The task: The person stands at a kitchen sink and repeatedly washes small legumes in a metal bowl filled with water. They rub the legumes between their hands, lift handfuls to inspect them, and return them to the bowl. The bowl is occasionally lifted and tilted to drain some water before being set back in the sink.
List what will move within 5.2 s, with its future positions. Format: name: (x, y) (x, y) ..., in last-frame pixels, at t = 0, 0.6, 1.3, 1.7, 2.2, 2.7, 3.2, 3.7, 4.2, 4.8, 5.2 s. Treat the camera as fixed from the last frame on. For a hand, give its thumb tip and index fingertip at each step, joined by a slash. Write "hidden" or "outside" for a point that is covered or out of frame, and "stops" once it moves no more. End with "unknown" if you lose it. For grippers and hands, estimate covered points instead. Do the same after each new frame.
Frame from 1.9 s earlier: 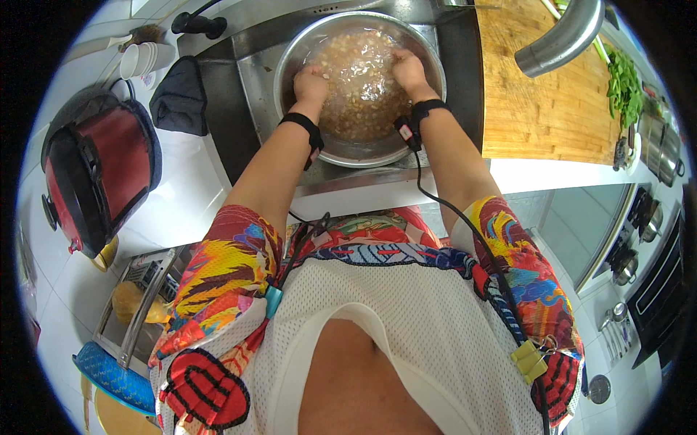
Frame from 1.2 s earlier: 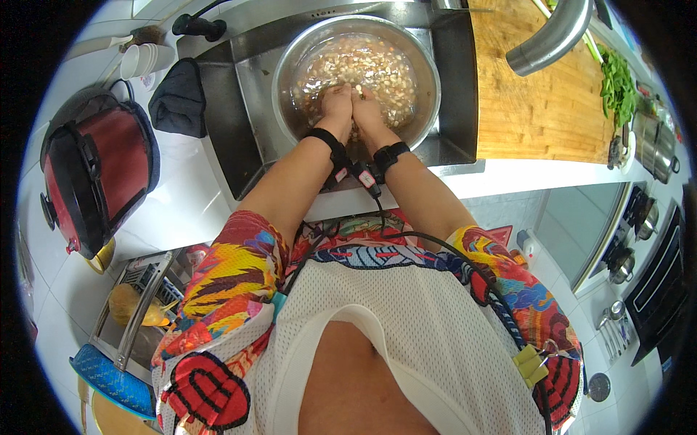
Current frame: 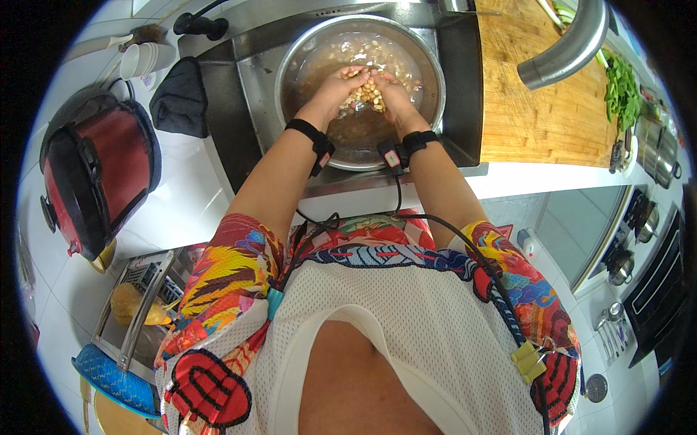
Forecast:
small pale soaked legumes: (363, 94) (358, 107) (347, 111) (361, 100) (360, 100) (358, 96) (357, 99) (358, 96) (357, 92) (351, 93) (352, 89)
left hand: (368, 75)/(367, 72) (361, 89)/(363, 76) (357, 86)/(360, 76) (371, 93)/(371, 83) (366, 95)/(358, 92) (356, 97)/(353, 92) (358, 100)/(352, 101) (355, 107)/(354, 101) (355, 97)/(353, 95) (353, 86)/(354, 90) (351, 85)/(350, 88)
right hand: (375, 69)/(371, 73) (370, 78)/(360, 79) (364, 92)/(365, 88) (383, 85)/(377, 80) (369, 94)/(371, 86) (364, 89)/(360, 82) (363, 100)/(361, 91) (361, 100)/(360, 90) (365, 89)/(357, 83) (370, 81)/(357, 76) (360, 85)/(348, 75)

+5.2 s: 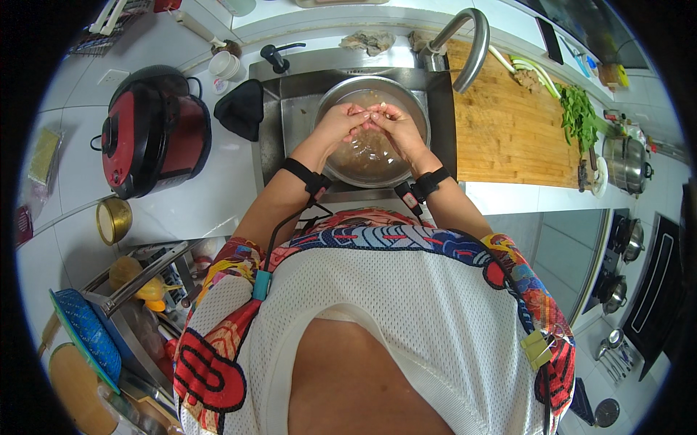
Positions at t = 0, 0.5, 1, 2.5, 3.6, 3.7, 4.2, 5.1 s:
small pale soaked legumes: (369, 117) (370, 119) (356, 125) (363, 126) (361, 122) (360, 123) (357, 121) (367, 132)
left hand: (369, 114)/(368, 117) (367, 116)/(365, 119) (354, 108)/(357, 113) (359, 118)/(360, 117) (360, 113)/(358, 116) (360, 115)/(358, 115) (366, 122)/(364, 123) (309, 113)/(319, 110)
right hand: (375, 115)/(367, 109) (376, 118)/(373, 109) (377, 119)/(375, 108) (402, 99)/(370, 105) (387, 102)/(359, 105) (389, 102)/(360, 104) (376, 109)/(356, 103) (393, 104)/(379, 111)

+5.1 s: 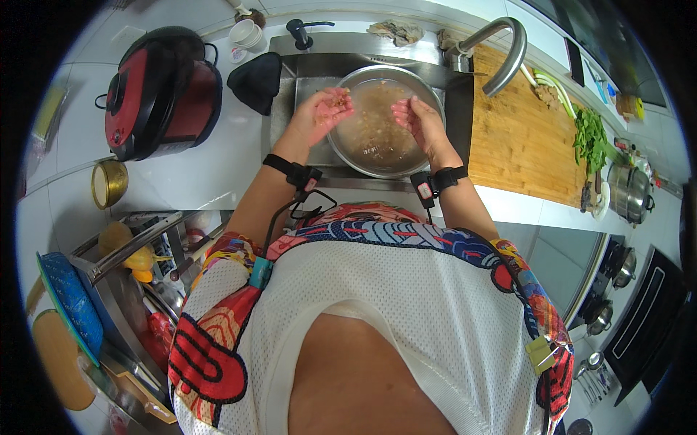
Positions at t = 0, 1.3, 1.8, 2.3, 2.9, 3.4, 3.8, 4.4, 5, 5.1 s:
small pale soaked legumes: (379, 122) (379, 122) (379, 122) (381, 121) (376, 123) (381, 116) (381, 116) (393, 119) stops
left hand: (330, 93)/(341, 91) (305, 112)/(304, 97) (327, 111)/(332, 102) (357, 119)/(363, 115) (371, 124)/(374, 120) (355, 136)/(355, 127) (351, 141)/(356, 138) (351, 133)/(355, 131) (359, 130)/(365, 129) (360, 130)/(366, 128)
right hand: (415, 97)/(400, 102) (417, 114)/(411, 111) (362, 121)/(359, 118) (383, 115)/(376, 119) (382, 119)/(377, 118) (305, 100)/(301, 91) (372, 100)/(370, 99) (393, 115)/(390, 120) stops

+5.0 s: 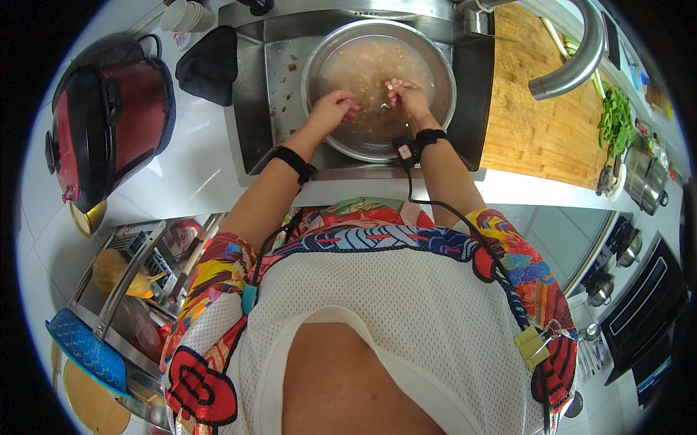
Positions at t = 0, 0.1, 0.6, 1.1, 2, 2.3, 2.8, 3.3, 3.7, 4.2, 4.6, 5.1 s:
small pale soaked legumes: (390, 87) (389, 87) (397, 85) (378, 85) (378, 85) (378, 85) (394, 77) (388, 80) (373, 85) (373, 85) (366, 76) (372, 76)
left hand: (350, 101)/(356, 97) (351, 100)/(358, 97) (349, 102)/(357, 98) (342, 97)/(348, 92) (348, 88)/(350, 83) (348, 89)/(351, 83) (350, 90)/(354, 85) (351, 93)/(357, 90) (348, 95)/(354, 90) stops
right hand: (392, 80)/(387, 85) (391, 80)/(386, 85) (400, 77)/(396, 80) (460, 52)/(465, 47) (417, 50)/(420, 46) (392, 62)/(395, 67) (398, 71)/(390, 76) (394, 76)/(390, 78) (434, 50)/(431, 51) (378, 59)/(376, 54) (367, 68)/(362, 74) (380, 70)/(370, 67)

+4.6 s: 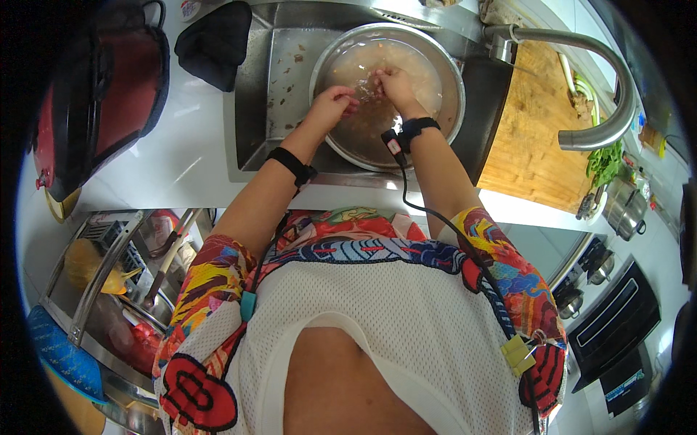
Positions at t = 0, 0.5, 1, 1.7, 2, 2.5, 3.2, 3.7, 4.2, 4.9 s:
small pale soaked legumes: (379, 80) (388, 82) (379, 92) (391, 89) (387, 90) (387, 90) (386, 76) (398, 89) (406, 95) (389, 91)
left hand: (349, 97)/(356, 92) (351, 97)/(358, 92) (376, 89)/(377, 83) (372, 91)/(376, 87) (355, 84)/(361, 82) (348, 86)/(355, 82) (346, 91)/(354, 88) (356, 94)/(362, 91) (362, 96)/(368, 92) (344, 94)/(351, 90)
right hand: (377, 71)/(371, 77) (393, 76)/(382, 72) (384, 83)/(379, 84) (398, 82)/(392, 84) (468, 70)/(469, 66) (403, 55)/(403, 50) (391, 71)/(384, 69) (401, 82)/(393, 80) (408, 86)/(401, 88) (476, 73)/(475, 67)

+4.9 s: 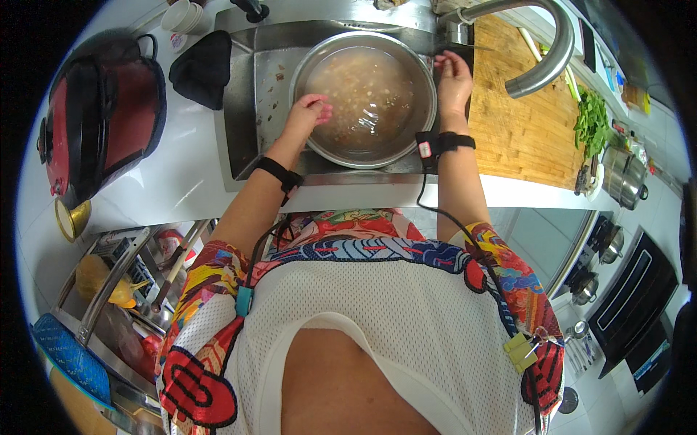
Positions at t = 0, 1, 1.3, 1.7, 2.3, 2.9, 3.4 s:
small pale soaked legumes: (362, 94) (333, 111) (347, 116) (359, 98) (365, 103) (362, 105) (371, 90)
left hand: (321, 102)/(328, 98) (325, 97)/(333, 100) (327, 97)/(330, 100) (334, 97)/(336, 96) (337, 99)/(340, 95) (357, 108)/(360, 98) (337, 92)/(338, 92)
right hand: (441, 63)/(439, 57) (335, 121)/(333, 111) (359, 89)/(341, 100) (386, 79)/(355, 79) (389, 79)/(363, 79) (376, 84)/(354, 84) (369, 91)/(362, 86)

